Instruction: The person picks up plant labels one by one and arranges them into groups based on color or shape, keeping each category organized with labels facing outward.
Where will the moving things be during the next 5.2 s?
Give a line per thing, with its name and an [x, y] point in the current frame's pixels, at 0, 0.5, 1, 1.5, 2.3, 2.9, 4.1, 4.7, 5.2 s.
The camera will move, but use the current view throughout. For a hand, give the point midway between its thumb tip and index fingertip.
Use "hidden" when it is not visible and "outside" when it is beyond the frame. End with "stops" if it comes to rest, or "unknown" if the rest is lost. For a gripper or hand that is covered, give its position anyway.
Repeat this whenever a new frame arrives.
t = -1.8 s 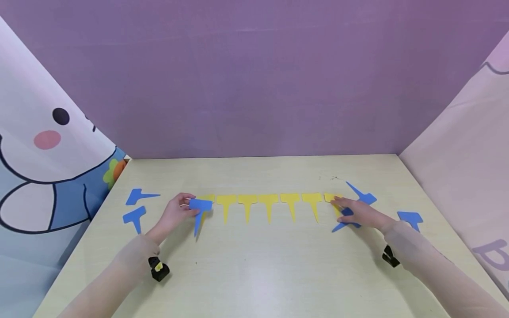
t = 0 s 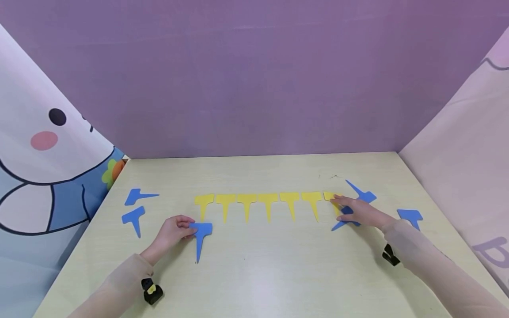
left hand: [193, 227] [193, 229] [193, 230] [193, 230] [177, 218] [158, 214] [137, 218] stops

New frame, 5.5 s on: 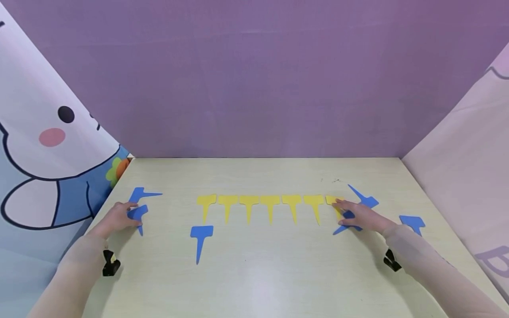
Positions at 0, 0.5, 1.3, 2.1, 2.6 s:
blue T-shaped plant label: [138, 216] [138, 215] [138, 214] [143, 212] [151, 211]
left hand: [137, 216] [137, 216] [137, 213] [138, 207] [146, 205]

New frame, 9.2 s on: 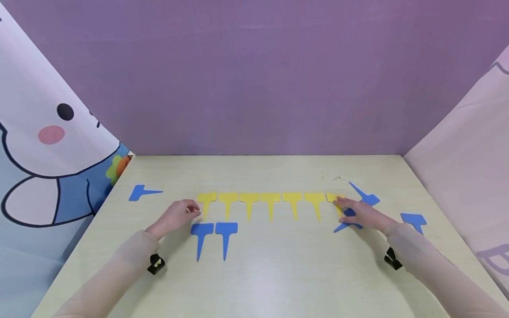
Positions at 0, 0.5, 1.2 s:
left hand: [198, 213] [179, 204] [162, 197]

